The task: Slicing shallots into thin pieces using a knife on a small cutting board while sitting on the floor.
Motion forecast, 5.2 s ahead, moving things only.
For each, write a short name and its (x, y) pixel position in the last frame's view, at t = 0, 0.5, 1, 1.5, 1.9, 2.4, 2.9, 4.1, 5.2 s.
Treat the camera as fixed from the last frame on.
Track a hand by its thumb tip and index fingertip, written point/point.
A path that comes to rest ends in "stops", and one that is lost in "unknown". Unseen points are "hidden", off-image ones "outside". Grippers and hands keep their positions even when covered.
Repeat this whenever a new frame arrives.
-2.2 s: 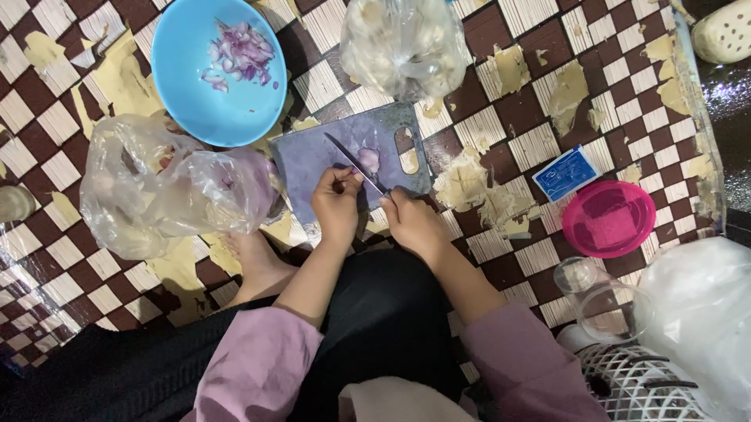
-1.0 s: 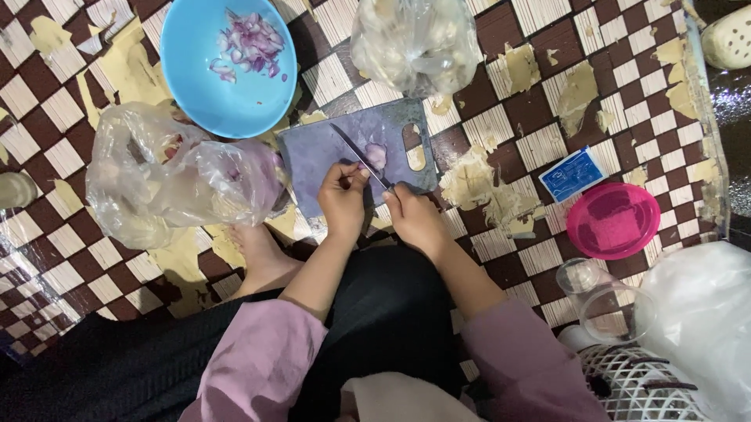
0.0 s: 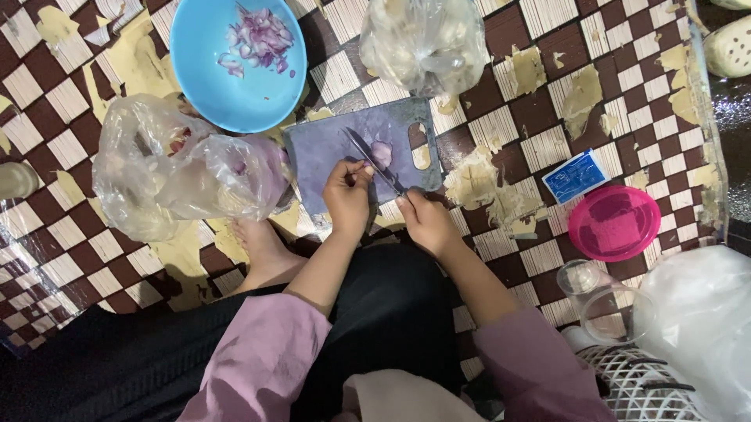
right hand: (399, 203)/(406, 209) (398, 200)/(412, 192) (405, 210)/(423, 199) (401, 206)/(412, 211) (403, 204)/(412, 218) (398, 196)/(405, 196) (396, 193)/(409, 188) (401, 204)/(410, 218) (400, 203)/(408, 211)

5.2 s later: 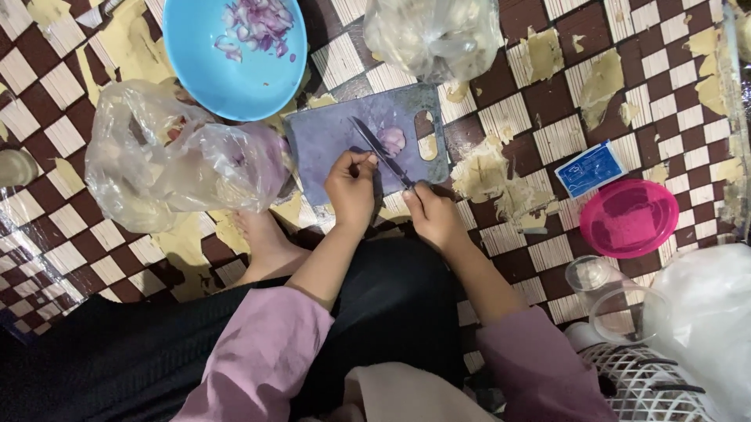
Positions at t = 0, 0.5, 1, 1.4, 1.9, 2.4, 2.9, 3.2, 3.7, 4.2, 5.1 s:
kitchen knife: (388, 161) (388, 159) (389, 158) (388, 160) (382, 161) (388, 158) (374, 147) (387, 163) (387, 158) (374, 148) (394, 158)
right hand: (405, 196)/(413, 204) (404, 196)/(412, 203) (406, 195)/(418, 193) (407, 198)/(416, 205) (404, 193)/(418, 188) (404, 196)/(415, 206) (398, 181)/(404, 190) (408, 197)/(423, 196) (403, 196)/(414, 205) (397, 184)/(406, 194) (408, 196)/(418, 204)

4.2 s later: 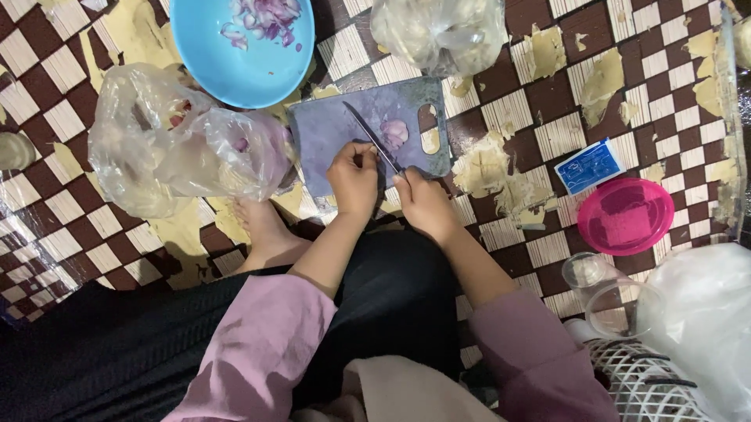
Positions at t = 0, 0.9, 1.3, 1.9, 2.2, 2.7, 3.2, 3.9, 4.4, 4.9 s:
kitchen knife: (377, 142) (396, 153) (395, 154) (392, 156) (386, 148) (400, 147) (451, 156) (446, 182) (423, 184) (427, 184)
left hand: (372, 151)/(374, 150) (372, 151)/(377, 151) (376, 151)/(377, 152) (376, 151)/(376, 152) (376, 151)/(376, 153) (374, 154)/(377, 150) (351, 184)/(351, 172) (288, 205)/(294, 199) (283, 167)/(290, 170) (288, 166)/(285, 169)
right hand: (399, 178)/(407, 189) (410, 191)/(419, 200) (408, 193)/(417, 205) (409, 192)/(420, 201) (406, 186)/(417, 191) (419, 182)/(426, 192) (446, 185)/(448, 200) (449, 220)/(450, 238) (427, 227)/(436, 232) (429, 226)/(436, 234)

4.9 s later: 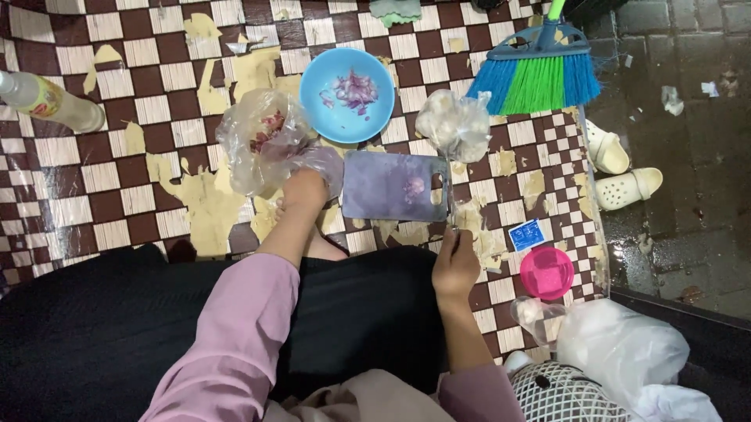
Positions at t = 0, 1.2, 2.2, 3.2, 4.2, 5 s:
kitchen knife: (452, 202) (424, 191) (425, 202) (406, 193) (401, 190) (399, 184)
peeled shallot: hidden (397, 206) (401, 186) stops
small pile of shallot slices: (414, 186) (419, 179) (417, 167) stops
left hand: (319, 184)/(311, 187) (398, 210)/(391, 213) (403, 188)/(399, 183) stops
right hand: (451, 229)/(448, 240) (448, 204)/(451, 205) (436, 224)/(437, 229) (422, 220)/(422, 223) (414, 218)/(420, 217) (412, 210)/(415, 210)

